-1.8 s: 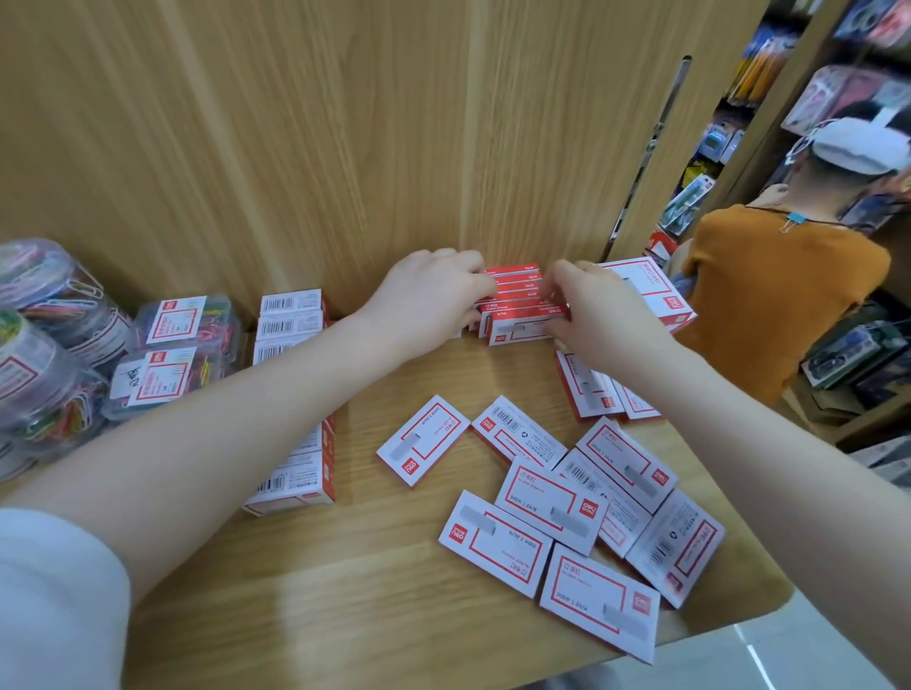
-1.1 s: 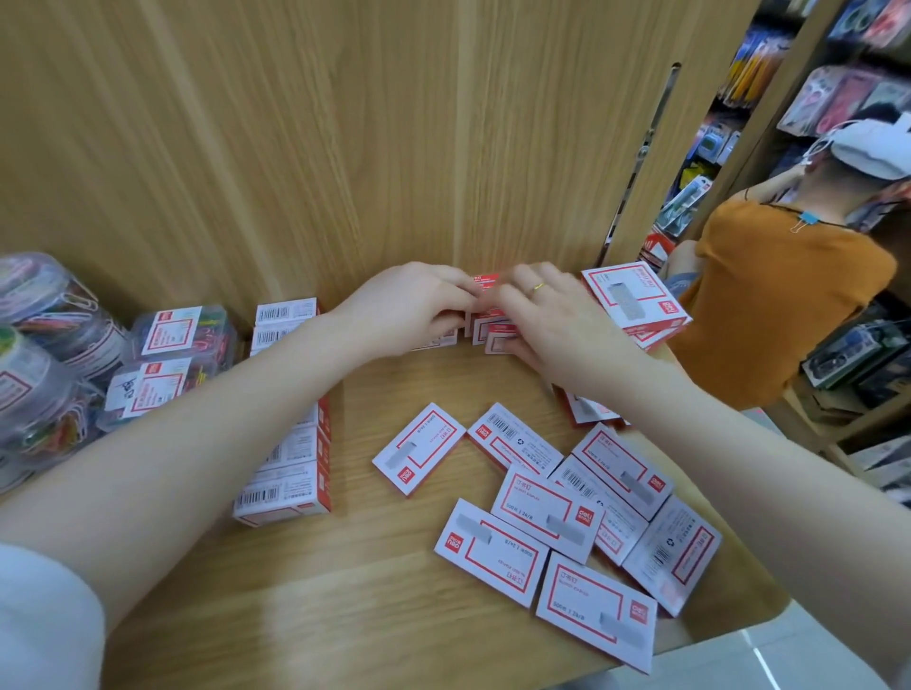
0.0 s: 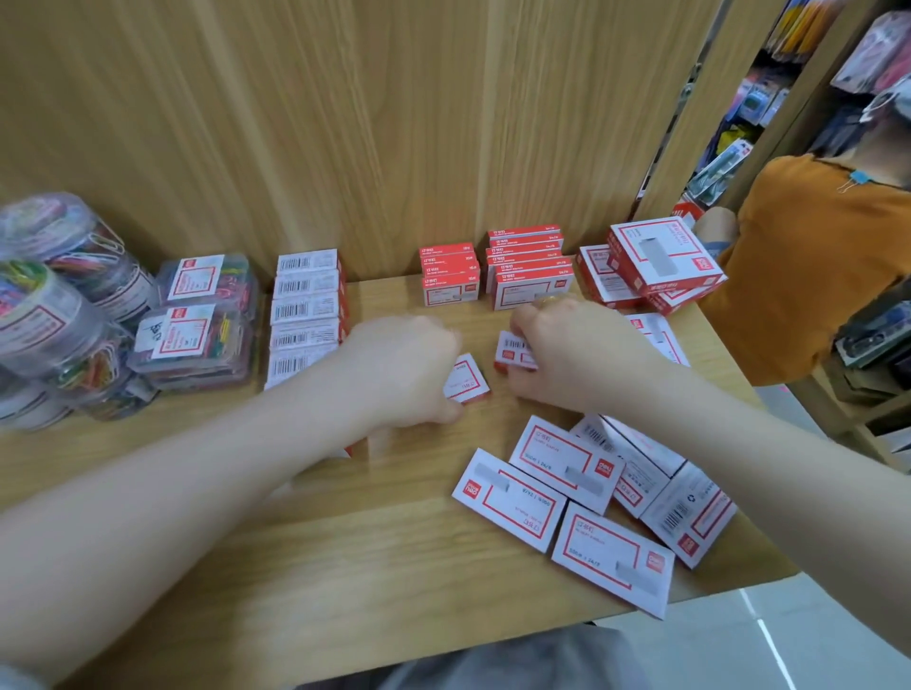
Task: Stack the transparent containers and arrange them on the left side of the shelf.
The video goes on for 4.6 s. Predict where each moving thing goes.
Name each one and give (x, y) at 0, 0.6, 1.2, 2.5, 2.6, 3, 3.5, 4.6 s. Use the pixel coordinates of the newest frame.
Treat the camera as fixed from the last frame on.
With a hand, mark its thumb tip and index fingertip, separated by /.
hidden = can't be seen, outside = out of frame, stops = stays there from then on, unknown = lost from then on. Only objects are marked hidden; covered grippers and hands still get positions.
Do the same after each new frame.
red and white staple box: (463, 380) (477, 289) (535, 298) (538, 282) (543, 282) (543, 284) hidden hidden
red and white staple box: (517, 351) (551, 320) (618, 268) (559, 305) (559, 305) (559, 305) hidden hidden
red and white staple box: (614, 347) (614, 347) (614, 347) (614, 347) (614, 347) (608, 357) (585, 348) (544, 309)
red and white staple box: (567, 462) (567, 462) (567, 462) (567, 462) (567, 462) (567, 462) (567, 462) (553, 351)
left hand: (463, 401)/(438, 361) (479, 266)/(495, 267) (507, 303)/(501, 268) (526, 302)/(514, 262) (533, 298)/(526, 253) (525, 342)/(528, 312) (551, 360)/(539, 315) (503, 307)/(494, 296)
right hand: (494, 355)/(513, 326) (546, 296)/(530, 261) (625, 254)/(612, 232) (617, 335)/(596, 311) (615, 374)/(591, 332) (593, 386)/(560, 320) (568, 346)/(545, 319) (564, 347)/(549, 316)

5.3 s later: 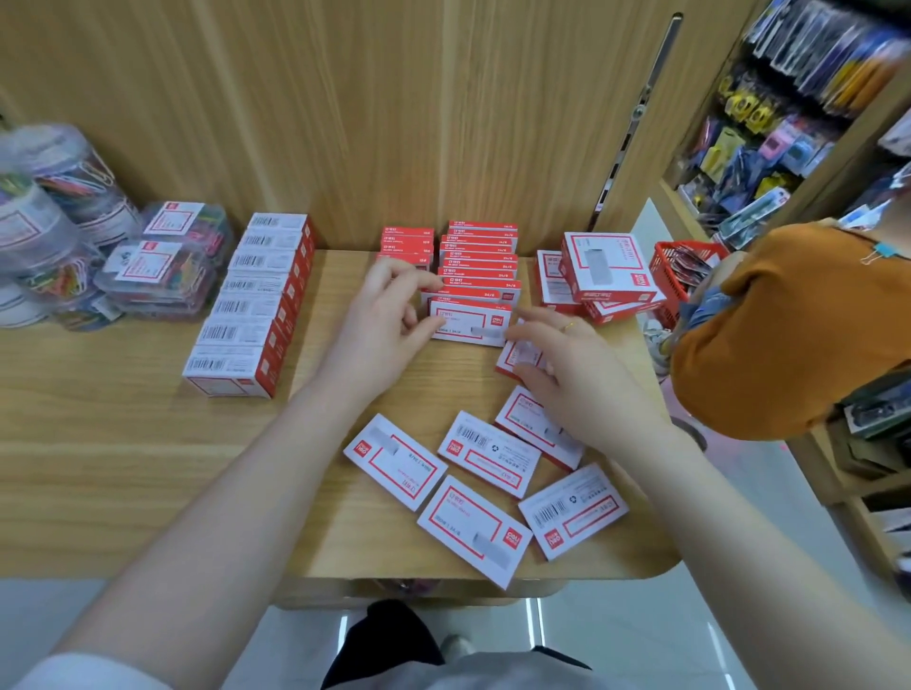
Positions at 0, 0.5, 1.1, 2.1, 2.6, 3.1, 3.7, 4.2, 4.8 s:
red and white staple box: (470, 322) (463, 318) (464, 317) (466, 302) hidden hidden hidden hidden hidden
red and white staple box: (522, 357) (525, 354) (519, 370) (470, 321) (457, 307) hidden hidden hidden hidden
red and white staple box: (541, 425) (541, 425) (541, 425) (537, 443) (471, 339) (492, 347) stops
red and white staple box: (488, 452) (488, 452) (488, 452) (488, 452) (488, 452) (488, 452) (453, 432) (443, 375) (451, 355)
red and white staple box: (572, 511) (572, 511) (572, 511) (572, 511) (572, 511) (579, 519) (536, 377) (542, 408) (532, 386)
left hand: (436, 318)/(440, 287) (436, 311)/(437, 293) (437, 311)/(434, 293) (444, 318)/(436, 289) (451, 319)/(444, 291) (467, 320)/(455, 280) (440, 436)/(465, 398) (432, 382)/(440, 349) (465, 344)/(476, 299)
right hand: (510, 361)/(496, 324) (489, 374)/(526, 293) (487, 379)/(518, 299) (521, 471)/(501, 403) (485, 355)/(487, 325) (598, 587)/(529, 475) (553, 374)/(545, 376) (551, 412)/(512, 338) (535, 368)/(542, 334)

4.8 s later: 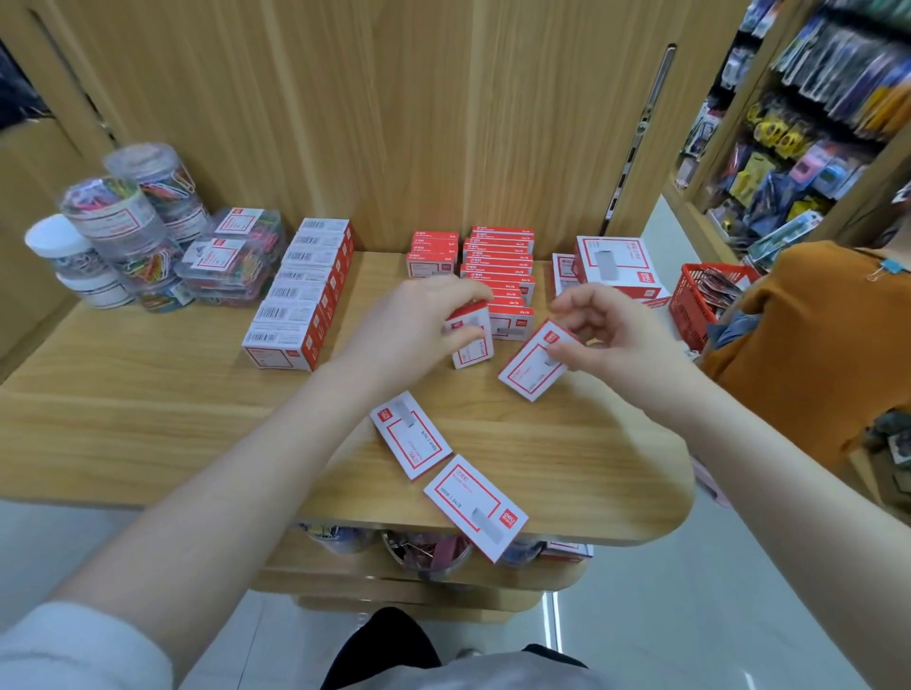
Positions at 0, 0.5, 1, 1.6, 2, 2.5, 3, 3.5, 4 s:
red and white staple box: (470, 336) (491, 326) (476, 339) (476, 339) hidden hidden hidden hidden hidden
red and white staple box: (539, 361) (526, 359) (503, 349) (492, 336) (492, 336) (492, 336) (492, 336) hidden hidden
red and white staple box: (411, 434) (411, 434) (411, 434) (411, 434) (410, 420) (451, 371) (469, 347) (482, 349) hidden
red and white staple box: (475, 506) (475, 506) (475, 506) (475, 506) (479, 439) (526, 382) (524, 396) (497, 373) (490, 357)
left hand: (482, 327)/(493, 288) (488, 318)/(493, 265) (446, 266)/(446, 261) (457, 382)/(470, 325) (410, 448)/(425, 393) (447, 376)/(459, 340) (471, 346)/(476, 315) (457, 363)/(462, 339) (467, 362)/(447, 303)
right hand: (544, 349)/(550, 317) (542, 359)/(552, 342) (501, 358)/(538, 286) (480, 398)/(481, 357) (462, 452)/(448, 404) (507, 403)/(519, 357) (522, 403)/(499, 377) (504, 377)/(502, 351) (494, 371)/(516, 300)

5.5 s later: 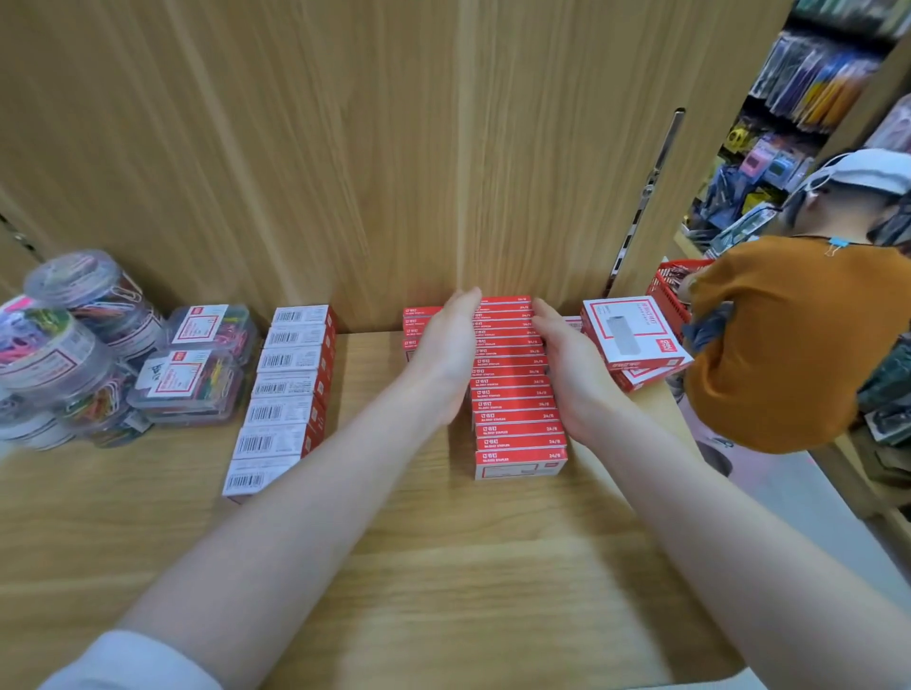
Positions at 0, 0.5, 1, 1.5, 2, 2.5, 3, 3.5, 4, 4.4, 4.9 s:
small red staple box: (436, 386) (436, 386) (436, 386) (436, 386) (430, 392) (433, 371) (420, 363) (421, 349) (426, 349) (426, 352) (437, 352)
bunch of small red staple boxes: (419, 324) (419, 324) (419, 324) (419, 324) (419, 324) (419, 324) (414, 324) (414, 322) (419, 324) (417, 325) (444, 330)
left hand: (475, 289)/(496, 305) (483, 332)/(519, 357) (467, 338)/(519, 354) (478, 358)/(543, 375) (419, 358)/(434, 345) (422, 371)/(414, 357) (413, 368)/(398, 342) (420, 348)/(401, 337) (415, 354)/(405, 352) (421, 357)/(401, 350) (526, 293)/(526, 264)
right hand: (527, 315)/(523, 300) (533, 341)/(528, 316) (554, 345)/(554, 327) (546, 360)/(525, 335) (539, 340)/(515, 306) (456, 340)/(445, 332) (429, 374)/(432, 313) (424, 321)/(434, 306) (439, 343)/(442, 316) (440, 333)/(441, 297) (619, 346)/(617, 302)

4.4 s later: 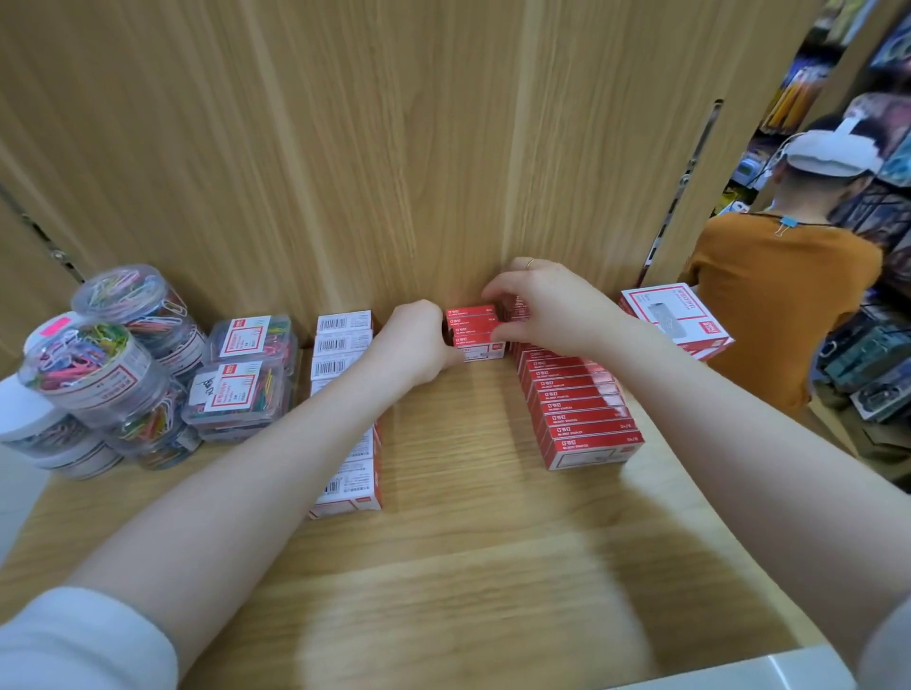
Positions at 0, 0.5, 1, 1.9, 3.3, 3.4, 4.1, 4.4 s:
bunch of small red staple boxes: (473, 322) (489, 322) (507, 322) stops
large square staple box: (675, 316) (671, 316) (698, 282) (616, 263) (619, 330) (624, 334) (674, 267) (666, 276)
large square staple box: (702, 353) (702, 353) (702, 353) (701, 298) (635, 278) (642, 279) (733, 267) (722, 279)
large square staple box: (610, 328) (610, 328) (610, 328) (610, 328) (626, 335) (651, 316) (698, 290) (740, 281)
left hand: (468, 357)/(448, 351) (579, 283)/(574, 256) (677, 256)/(644, 268) (592, 251)/(593, 252) (606, 275)/(591, 273) (610, 272)/(599, 273) (697, 266)/(671, 252) (699, 278)/(663, 258)
right hand: (487, 331)/(483, 296) (665, 332)/(653, 290) (690, 334)/(686, 251) (701, 296)/(691, 292) (640, 351)/(630, 321) (655, 296)/(663, 316) (699, 246)/(660, 251) (754, 249)/(672, 263)

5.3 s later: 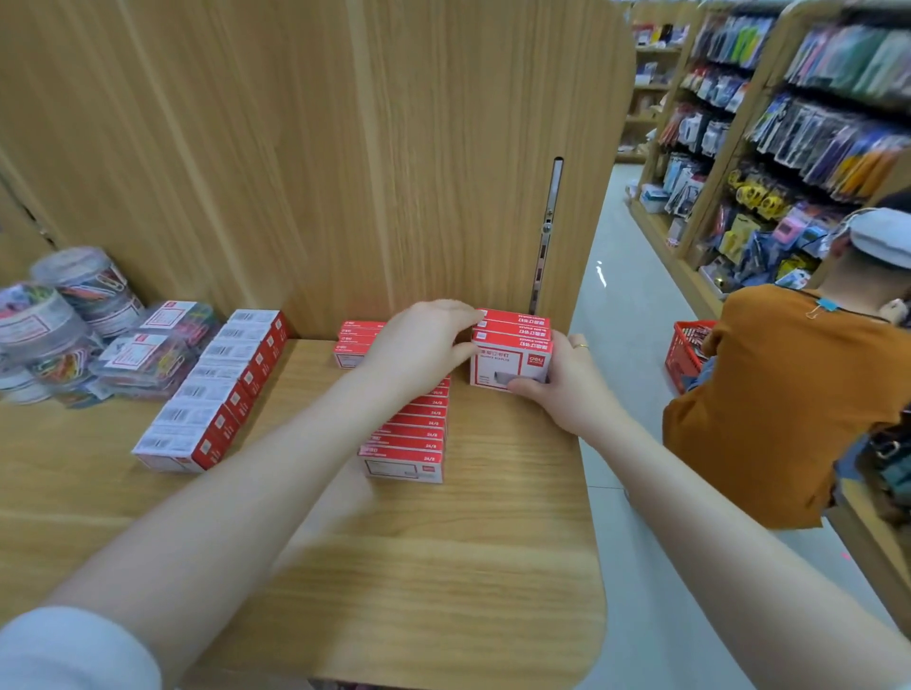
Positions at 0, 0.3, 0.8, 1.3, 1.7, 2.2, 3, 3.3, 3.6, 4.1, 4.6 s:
large square staple box: (512, 330) (500, 316) stops
large square staple box: (510, 361) (494, 348) stops
large square staple box: (515, 317) (503, 305) stops
left hand: (478, 337)/(485, 297) (462, 329)/(472, 294) (469, 331)/(484, 295) (472, 334)/(481, 294) (478, 341)/(448, 321) (479, 325)/(449, 301) (359, 358)/(359, 312) (383, 339)/(352, 315) (379, 330)/(365, 316) (328, 363)/(363, 320) (350, 332)/(369, 325)
right hand: (505, 379)/(525, 332) (519, 353)/(516, 331) (507, 358)/(521, 329) (510, 365)/(521, 318) (505, 354)/(541, 302) (504, 359)/(541, 304) (424, 404)/(433, 353) (425, 383)/(441, 349) (436, 366)/(432, 337) (365, 367)/(377, 327) (350, 368)/(370, 322)

